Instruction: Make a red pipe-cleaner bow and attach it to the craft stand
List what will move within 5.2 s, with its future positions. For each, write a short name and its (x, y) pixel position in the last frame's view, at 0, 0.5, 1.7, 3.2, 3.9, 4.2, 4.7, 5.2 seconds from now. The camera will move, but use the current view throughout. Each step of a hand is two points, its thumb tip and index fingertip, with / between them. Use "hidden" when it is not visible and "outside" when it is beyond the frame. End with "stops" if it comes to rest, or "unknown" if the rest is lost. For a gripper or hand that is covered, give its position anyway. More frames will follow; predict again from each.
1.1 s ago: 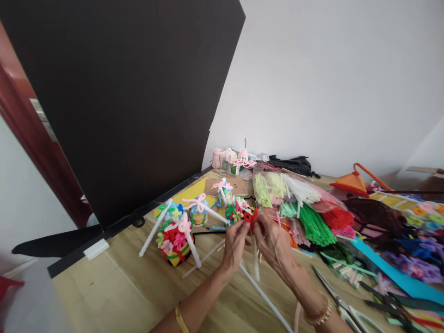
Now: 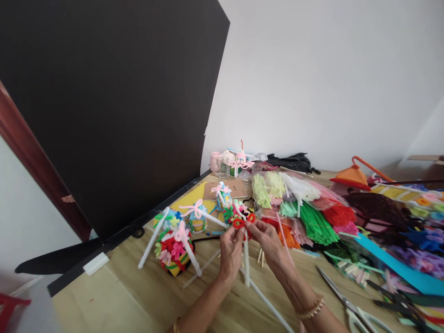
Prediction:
right hand: (247, 223)/(245, 231) (247, 223)/(243, 231) (249, 222)/(244, 231) (254, 218)/(256, 233) (257, 214)/(253, 228) (256, 214)/(250, 230) (245, 226)/(244, 232) (244, 227)/(244, 233)

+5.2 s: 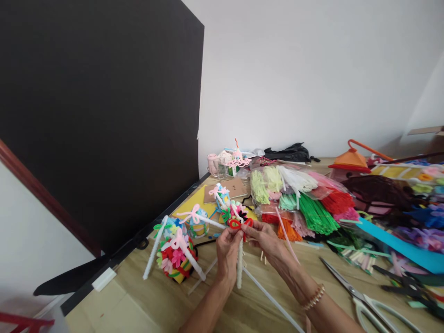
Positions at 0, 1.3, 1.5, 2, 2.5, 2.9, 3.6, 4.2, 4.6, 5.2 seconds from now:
red pipe-cleaner bow: (241, 225) (241, 224) (241, 223) (243, 225) (242, 226) (242, 226) (243, 225) (236, 193) (231, 177) (233, 181)
blue pipe-cleaner flower basket with white stick handle: (236, 216) (238, 214) (238, 214) (238, 215) (239, 218) (239, 218) (240, 220) (245, 216) (244, 207) (244, 214)
left hand: (244, 231)/(242, 233) (244, 230)/(243, 229) (243, 230)/(242, 228) (248, 235)/(241, 226) (245, 257)/(236, 245) (236, 262)/(230, 278) (249, 271)/(241, 277) (239, 231)/(239, 240) (232, 213)/(233, 220) (232, 220)/(234, 226)
right hand: (240, 228)/(242, 233) (240, 226)/(243, 233) (240, 224)/(243, 231) (258, 212)/(252, 219) (260, 209)/(254, 215) (262, 207)/(257, 207) (263, 206)/(259, 205) (263, 208)/(259, 207) (263, 211)/(260, 208) unknown

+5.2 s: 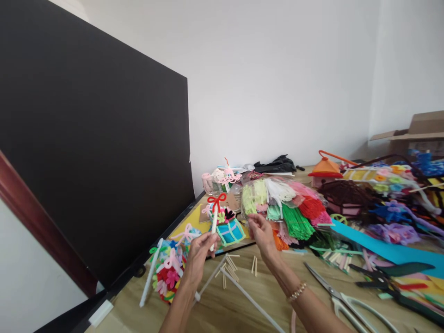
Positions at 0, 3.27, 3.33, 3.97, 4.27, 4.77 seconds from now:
red pipe-cleaner bow: (217, 200) (237, 233) stops
left hand: (217, 235)/(220, 241) (227, 263)/(221, 255) (222, 259)/(216, 251) (359, 311)/(358, 326) (384, 321)/outside (402, 310)/(390, 323)

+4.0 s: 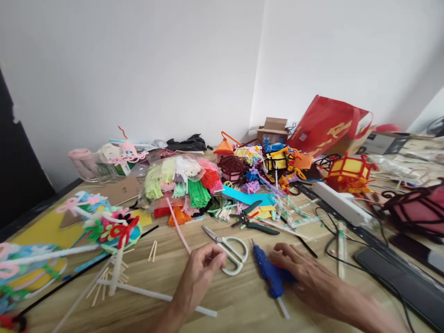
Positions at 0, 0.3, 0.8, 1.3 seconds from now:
blue hot glue gun: (271, 274) (271, 271) (293, 207) (283, 206)
left hand: (227, 254)/(226, 265) (239, 251)/(238, 262) (247, 240)/(242, 250) (243, 243)/(239, 253)
right hand: (303, 281)/(270, 260) (303, 276)/(274, 262) (301, 220)/(297, 217) (288, 217)/(280, 213)

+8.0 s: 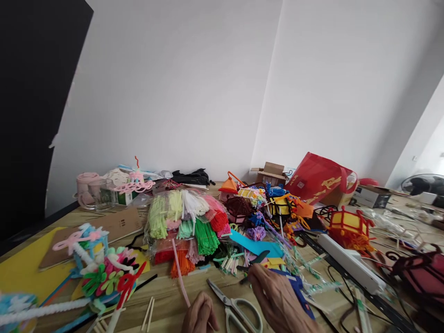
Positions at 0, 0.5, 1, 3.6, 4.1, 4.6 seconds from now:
red pipe-cleaner bow: (129, 281) (129, 281) (129, 281) (117, 267) (139, 293) (164, 324)
blue pipe-cleaner flower basket with white stick handle: (111, 277) (111, 277) (111, 277) (95, 274) (121, 277) (148, 280)
right hand: (253, 277)/(253, 289) (200, 244)/(203, 258) (209, 240)/(210, 248) (194, 298)/(196, 301) (194, 299)/(195, 301) (193, 295)/(189, 295)

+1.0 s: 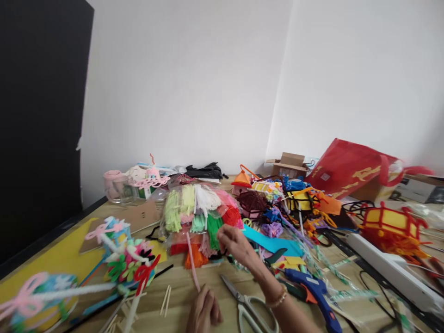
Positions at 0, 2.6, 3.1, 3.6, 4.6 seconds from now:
red pipe-cleaner bow: (145, 273) (138, 256) (157, 281) (180, 312) (178, 300)
blue pipe-cleaner flower basket with white stick handle: (132, 265) (120, 261) (141, 266) (163, 271) (152, 271)
right hand: (220, 237)/(221, 244) (208, 291)/(209, 293) (207, 291)/(209, 294) (206, 287)/(202, 287) (174, 283)/(173, 283)

